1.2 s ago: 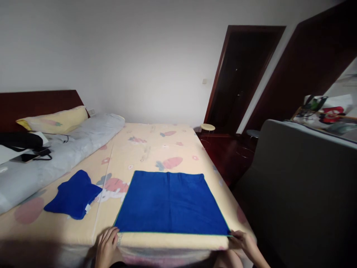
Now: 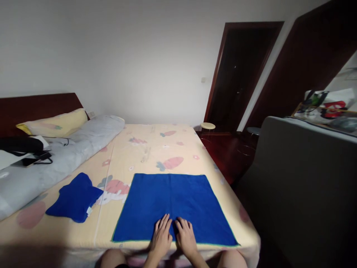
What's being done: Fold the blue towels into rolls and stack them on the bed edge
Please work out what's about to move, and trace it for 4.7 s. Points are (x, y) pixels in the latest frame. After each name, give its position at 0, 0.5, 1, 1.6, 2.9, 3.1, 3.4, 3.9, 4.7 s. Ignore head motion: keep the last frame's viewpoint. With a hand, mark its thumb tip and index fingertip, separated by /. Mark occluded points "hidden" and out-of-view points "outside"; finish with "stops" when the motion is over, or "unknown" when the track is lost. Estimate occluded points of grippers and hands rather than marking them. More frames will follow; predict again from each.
left hand: (166, 235)/(172, 219) (125, 233)/(125, 232) (151, 221)/(152, 210) (168, 213)/(173, 199) (142, 192)/(142, 184) (165, 189)/(167, 181) (148, 182)/(146, 176) (141, 180)/(137, 175) (143, 181)/(139, 175)
right hand: (181, 234)/(174, 221) (229, 236)/(227, 231) (199, 223)/(196, 213) (179, 213)/(173, 201) (200, 191)/(201, 185) (172, 190)/(170, 183) (191, 184)/(194, 178) (200, 184)/(204, 178) (200, 183)/(205, 177)

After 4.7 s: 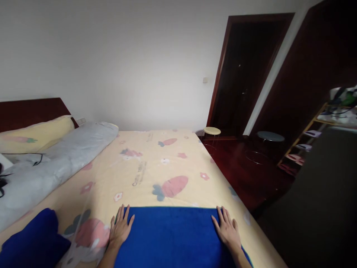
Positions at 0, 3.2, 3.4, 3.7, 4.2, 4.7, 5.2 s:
blue towel with green trim: (173, 245) (173, 245) (173, 245) (173, 238) outside outside outside
left hand: (132, 216)/(128, 206) (177, 233)/(176, 217) (174, 214)/(174, 207) (176, 210)/(174, 208) (150, 182)/(149, 189) (76, 225)/(88, 203) (66, 240)/(79, 214)

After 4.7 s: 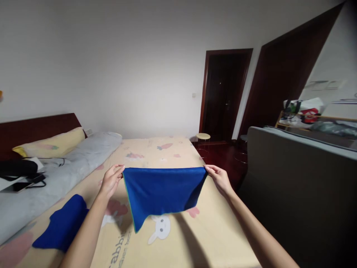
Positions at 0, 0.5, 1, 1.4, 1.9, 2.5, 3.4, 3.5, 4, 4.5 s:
blue towel with green trim: (165, 191) (164, 188) (163, 184) (163, 189) (161, 177) (169, 223) (170, 232) stops
left hand: (127, 167)/(126, 165) (124, 172)/(123, 168) (123, 170)/(121, 169) (122, 172)/(120, 173) (127, 168)/(129, 169) (126, 265)/(133, 259) (164, 263)/(169, 248) (161, 260)/(166, 250) (137, 264)/(144, 255) outside/(150, 255)
right hand: (206, 167)/(204, 166) (201, 162)/(201, 159) (199, 157)/(201, 157) (197, 163)/(200, 162) (190, 160)/(191, 162) (206, 248)/(208, 251) (180, 258)/(173, 251) (180, 259)/(172, 249) (208, 261)/(199, 250) (197, 266)/(189, 253)

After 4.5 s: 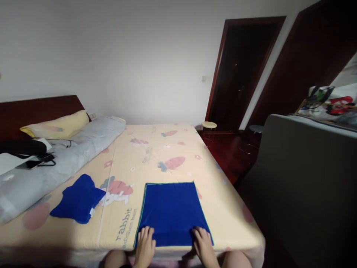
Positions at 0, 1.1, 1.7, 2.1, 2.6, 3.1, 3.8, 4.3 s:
left hand: (150, 240)/(154, 230) (140, 238)/(144, 228) (149, 225)/(150, 213) (169, 224)/(172, 210) (151, 214)/(151, 203) (160, 212)/(161, 201) (162, 198)/(162, 189) (155, 192)/(154, 184)
right hand: (197, 242)/(190, 232) (204, 237)/(198, 228) (206, 229)/(200, 217) (183, 225)/(174, 212) (197, 216)/(195, 206) (182, 212)/(181, 203) (177, 198)/(176, 190) (186, 192)/(190, 185)

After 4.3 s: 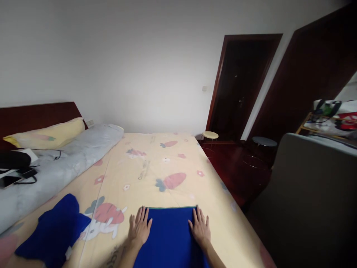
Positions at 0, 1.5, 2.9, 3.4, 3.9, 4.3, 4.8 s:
left hand: (150, 219)/(149, 208) outside outside outside/(127, 266) outside outside outside
right hand: (188, 219)/(192, 209) outside outside (211, 264)/(210, 267) outside outside outside

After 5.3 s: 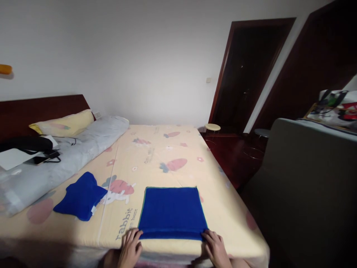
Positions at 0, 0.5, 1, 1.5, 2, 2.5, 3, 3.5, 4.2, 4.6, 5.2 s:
blue towel with green trim: (172, 213) (172, 213) (172, 213) (173, 215) (172, 210) (173, 210) (172, 211) (171, 216) (172, 213) (172, 213) (169, 219)
left hand: (137, 243)/(143, 232) (158, 244)/(164, 233) (133, 239)/(141, 231) (134, 238)/(138, 236) (136, 222)/(140, 216) (156, 233)/(161, 222) (137, 233)/(146, 222) unknown
right hand: (204, 242)/(199, 234) (188, 244)/(182, 234) (209, 241)/(202, 232) (208, 235)/(207, 235) (206, 221)/(203, 216) (187, 233)/(181, 224) (204, 232)/(199, 224) (208, 227)/(205, 227) (179, 231)/(172, 221) (205, 232)/(198, 221) (202, 224)/(199, 220)

